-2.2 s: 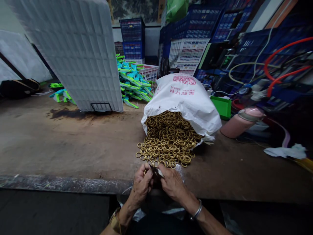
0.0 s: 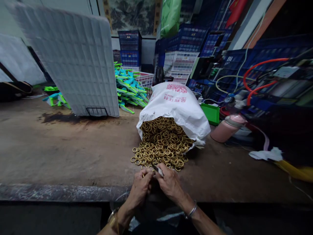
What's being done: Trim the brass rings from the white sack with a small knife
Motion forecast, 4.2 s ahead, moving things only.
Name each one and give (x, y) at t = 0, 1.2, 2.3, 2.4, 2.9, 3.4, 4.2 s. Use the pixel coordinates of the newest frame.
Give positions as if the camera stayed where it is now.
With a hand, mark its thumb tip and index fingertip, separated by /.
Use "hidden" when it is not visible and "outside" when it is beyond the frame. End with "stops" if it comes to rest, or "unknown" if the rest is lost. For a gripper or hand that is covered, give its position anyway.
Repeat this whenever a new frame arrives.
small knife with white-wrapped handle: (158, 170) (158, 180) (163, 165) (164, 165) (168, 171) (163, 170) (158, 180)
brass ring: (153, 172) (154, 181) hidden hidden hidden hidden hidden
brass ring: hidden hidden hidden hidden (161, 177) (157, 179) (154, 181)
left hand: (154, 170)/(153, 177) (157, 174)/(156, 180) (152, 205)/(150, 203) (154, 203)/(153, 204) (154, 205)/(154, 198) unknown
right hand: (158, 172)/(157, 173) (165, 186)/(159, 183) (165, 168)/(165, 166) (167, 168)/(165, 167) (163, 176)/(161, 174) (157, 173)/(159, 178) (164, 185)/(159, 184)

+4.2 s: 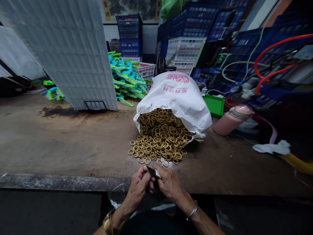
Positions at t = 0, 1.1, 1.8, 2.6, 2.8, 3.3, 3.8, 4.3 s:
small knife with white-wrapped handle: (155, 172) (159, 160) (160, 164) (155, 172) (158, 169) (166, 161) (162, 166) (160, 162)
left hand: (152, 171)/(152, 175) (147, 169)/(150, 170) (153, 169)/(154, 177) (151, 167)/(149, 174) (152, 171)/(150, 178) (148, 170)/(150, 171) (150, 165)/(151, 164) (152, 167)/(151, 174)
right hand: (161, 176)/(155, 176) (163, 163)/(161, 162) (154, 166)/(156, 172) (161, 178)/(155, 176) (164, 175)/(159, 170) (171, 165)/(168, 163) (158, 165)/(158, 171) (153, 165)/(155, 172)

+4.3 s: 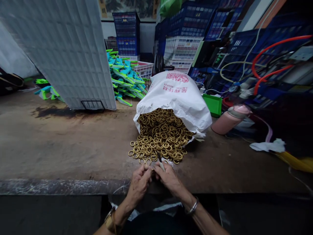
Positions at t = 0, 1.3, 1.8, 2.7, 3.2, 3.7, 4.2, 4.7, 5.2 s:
small knife with white-wrapped handle: (161, 163) (166, 163) (164, 165) (158, 167) (154, 168) (158, 166) (155, 156) (157, 162) (158, 162)
handful of brass rings: hidden (144, 188) (145, 183) hidden hidden hidden (141, 182) (144, 179) hidden
left hand: (153, 169)/(152, 176) (148, 171)/(151, 177) (150, 169)/(150, 171) (152, 164)/(151, 166) (152, 166)/(149, 168) (151, 172)/(150, 177) (145, 167)/(147, 170) (148, 164)/(148, 164) (151, 164)/(151, 171)
right hand: (155, 166)/(156, 173) (167, 166)/(166, 164) (169, 168)/(164, 165) (161, 170)/(155, 168) (162, 173)/(156, 171) (164, 170)/(160, 168) (158, 159)/(156, 157) (159, 165)/(155, 162) (154, 162)/(155, 167)

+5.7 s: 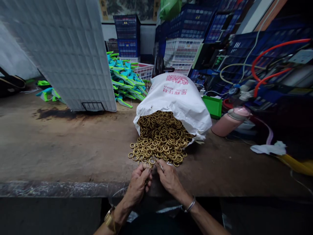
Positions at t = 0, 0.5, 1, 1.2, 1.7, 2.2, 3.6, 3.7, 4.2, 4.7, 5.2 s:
small knife with white-wrapped handle: (160, 166) (156, 167) (156, 170) (153, 168) (153, 173) (157, 167) (160, 169) (160, 169) (155, 176) (160, 165) (152, 163)
handful of brass rings: hidden hidden (136, 184) (135, 183) hidden hidden hidden hidden hidden (141, 200) (137, 190)
brass ring: hidden hidden hidden hidden (147, 173) (151, 173) (151, 174) (151, 174) (149, 177) (149, 181) hidden
left hand: (150, 167)/(150, 172) (152, 170)/(149, 175) (140, 168)/(140, 171) (139, 170)/(141, 166) (147, 170)/(148, 173) (149, 171)/(149, 178) (152, 176)/(151, 182) (152, 176)/(151, 183) (150, 175)/(148, 180) (147, 180)/(147, 185) (140, 175)/(143, 173)
right hand: (158, 166)/(155, 169) (162, 172)/(156, 169) (156, 172)/(156, 171) (157, 172)/(155, 170) (155, 174)/(152, 172) (152, 171)/(152, 175) (152, 172)/(153, 176) (152, 171)/(153, 176) (158, 179)/(153, 177) (164, 169)/(161, 167) (158, 165)/(154, 163)

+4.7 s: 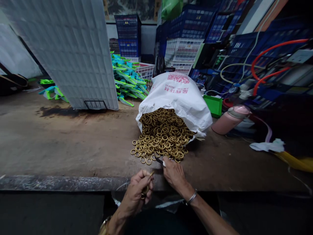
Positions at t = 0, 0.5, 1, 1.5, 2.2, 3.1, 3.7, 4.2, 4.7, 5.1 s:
small knife with white-wrapped handle: (162, 162) (153, 159) (161, 163) (160, 162) (155, 171) (150, 160) (156, 160) (157, 162) (160, 162) (156, 164)
handful of brass rings: (144, 193) (140, 184) hidden hidden hidden (137, 183) (139, 179) (141, 176) (140, 176) hidden
left hand: (150, 174)/(149, 179) (143, 170)/(146, 168) (151, 166)/(150, 166) (153, 170)/(153, 174) (150, 166)/(149, 173) (140, 167)/(140, 170) (146, 167)/(145, 167) (150, 169)/(151, 171) (149, 171)/(149, 172) (150, 169)/(151, 174)
right hand: (166, 165)/(162, 164) (159, 161)/(155, 160) (154, 166)/(156, 170) (152, 164)/(155, 169) (160, 176)/(154, 173) (151, 163)/(151, 161) (152, 162)/(151, 163) (151, 166)/(152, 167) (153, 164)/(152, 167) (150, 165)/(151, 171)

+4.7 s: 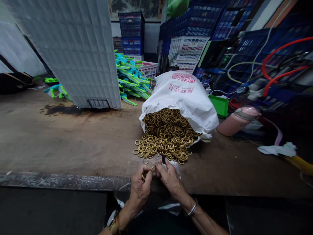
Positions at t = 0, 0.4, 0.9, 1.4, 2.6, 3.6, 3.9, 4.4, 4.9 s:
small knife with white-wrapped handle: (164, 163) (160, 165) (163, 170) (157, 173) (150, 163) (161, 164) (161, 168) (155, 173) (145, 157)
handful of brass rings: (144, 177) hidden hidden hidden hidden hidden hidden hidden (138, 190)
brass ring: (146, 161) (146, 161) (146, 161) (146, 161) (144, 170) (153, 169) (154, 168) (150, 172) hidden
left hand: (152, 172)/(153, 173) (154, 170)/(155, 175) (155, 170)/(153, 176) (154, 172)/(152, 178) (142, 167)/(141, 169) (154, 169)/(152, 177) (152, 168)/(151, 176) (152, 170)/(150, 178) (142, 172)/(146, 182)
right hand: (156, 165)/(156, 168) (154, 166)/(155, 172) (161, 170)/(158, 174) (163, 178)/(157, 174) (151, 166)/(148, 165) (155, 164)/(156, 169) (159, 169)/(155, 170) (163, 178)/(154, 172) (152, 162)/(147, 157)

